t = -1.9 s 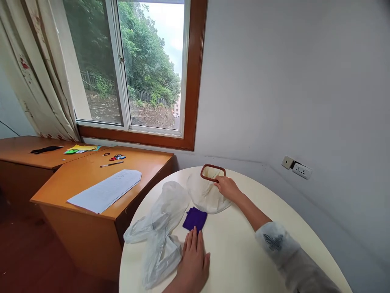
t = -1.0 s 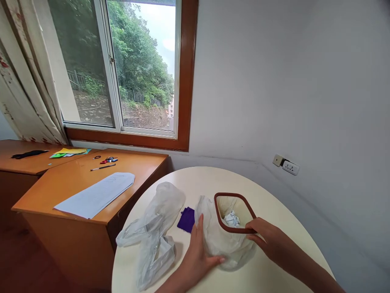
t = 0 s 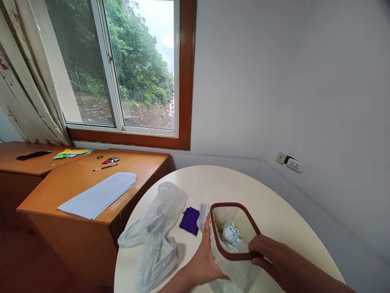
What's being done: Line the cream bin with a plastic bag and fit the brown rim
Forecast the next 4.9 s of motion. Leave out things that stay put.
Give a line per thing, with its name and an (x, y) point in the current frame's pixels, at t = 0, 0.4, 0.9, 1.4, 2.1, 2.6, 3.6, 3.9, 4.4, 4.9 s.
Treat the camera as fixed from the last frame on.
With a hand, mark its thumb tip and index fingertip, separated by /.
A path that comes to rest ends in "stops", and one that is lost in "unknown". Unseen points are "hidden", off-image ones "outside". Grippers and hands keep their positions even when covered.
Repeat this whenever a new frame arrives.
brown bin rim: hidden hidden hidden hidden hidden (273, 186) (264, 211) (264, 211) (264, 211) (270, 208)
right hand: (256, 256)/(255, 263) (255, 252)/(258, 261) (254, 250)/(255, 259) (259, 245)/(256, 249) (261, 247)/(259, 248) (279, 209)/(274, 202) (271, 229)/(266, 221) stops

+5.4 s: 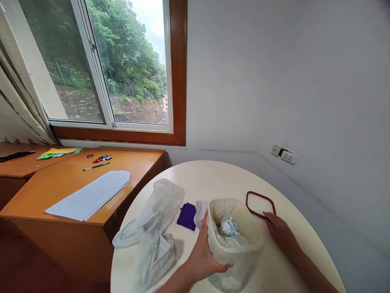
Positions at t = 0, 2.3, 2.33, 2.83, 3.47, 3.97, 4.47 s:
white plastic bag with trash: (232, 240) (234, 227) (234, 227) (236, 229) (237, 230) (236, 201) (240, 204)
left hand: (230, 270)/(207, 210) (190, 219)/(199, 201) (191, 219)/(199, 203) (190, 228)/(194, 224) (185, 231)/(192, 223) (190, 174)/(198, 176) (249, 175)/(244, 152)
right hand: (267, 221)/(263, 214) (277, 205)/(264, 204) (277, 205)/(263, 203) (284, 214)/(275, 211) (292, 214)/(277, 201) (290, 187)/(279, 178) (252, 151)/(243, 141)

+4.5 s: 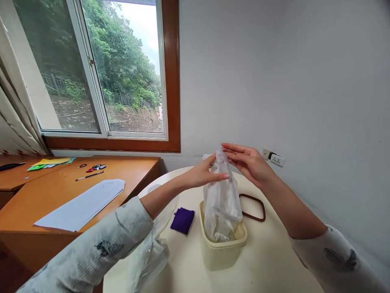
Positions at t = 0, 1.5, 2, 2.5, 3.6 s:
cream plastic bin: (222, 240) (221, 223) (221, 218) (210, 189) (207, 188)
white plastic bag with trash: (222, 201) hidden (296, 165) hidden (209, 245)
left hand: (228, 175)/(226, 156) (218, 235)/(223, 218) (217, 224)/(220, 224) (213, 191)/(214, 184) (226, 220)/(220, 230)

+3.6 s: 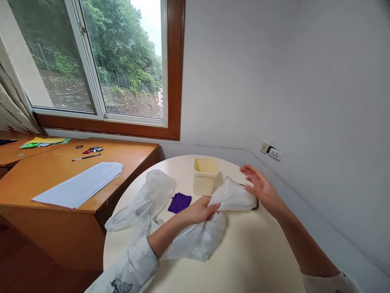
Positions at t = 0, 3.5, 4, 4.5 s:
white plastic bag with trash: (206, 226) (201, 235) (203, 227) (195, 225)
right hand: (247, 187)/(246, 169) (216, 202)/(209, 203) (218, 190)/(210, 179) (195, 215)/(197, 214)

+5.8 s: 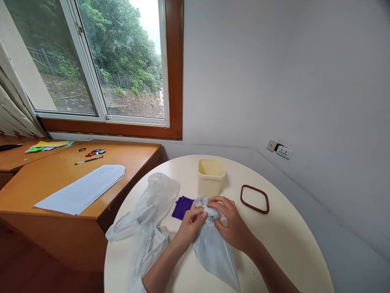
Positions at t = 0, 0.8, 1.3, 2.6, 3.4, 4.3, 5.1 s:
white plastic bag with trash: (213, 243) (216, 243) (216, 243) (211, 253) (208, 254) (216, 251) (220, 245)
left hand: (209, 213)/(214, 221) (215, 220)/(218, 217) (215, 221)/(214, 212) (208, 225)/(213, 216) (204, 222)/(211, 219) (207, 221)/(207, 214) (212, 216)/(206, 215)
right hand: (219, 218)/(208, 207) (219, 217)/(208, 212) (219, 217)/(215, 217) (222, 224)/(213, 225) (215, 224)/(207, 232) (221, 217)/(217, 223) (226, 214)/(222, 213)

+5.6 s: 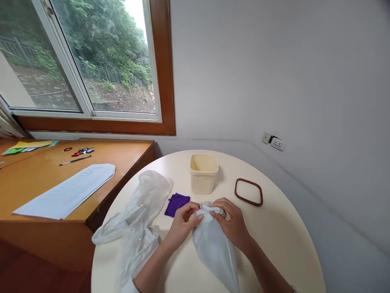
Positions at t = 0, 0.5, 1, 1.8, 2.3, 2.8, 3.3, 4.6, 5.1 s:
cream plastic bin: (204, 173) (204, 173) (204, 173) (204, 173) (204, 173) (204, 173) (204, 173) (205, 178) (208, 212)
white plastic bag with trash: (214, 243) (249, 193) (233, 157) (227, 163) stops
purple cloth: (177, 204) (177, 204) (177, 204) (177, 204) (177, 204) (180, 204) (202, 228) (197, 185) (196, 206)
left hand: (203, 215)/(201, 214) (200, 216)/(203, 214) (198, 220)/(203, 217) (196, 224)/(203, 220) (189, 213)/(193, 209) (179, 219)/(186, 206) (198, 215)/(197, 210) (193, 210)/(181, 192) (207, 238)/(194, 206)
right hand: (213, 212)/(211, 210) (254, 169)/(255, 169) (243, 146)/(244, 145) (231, 159)/(232, 157) (239, 160)/(241, 156) (240, 189)/(239, 187) (209, 227)/(206, 218) (207, 194)/(204, 195) (221, 229)/(219, 242)

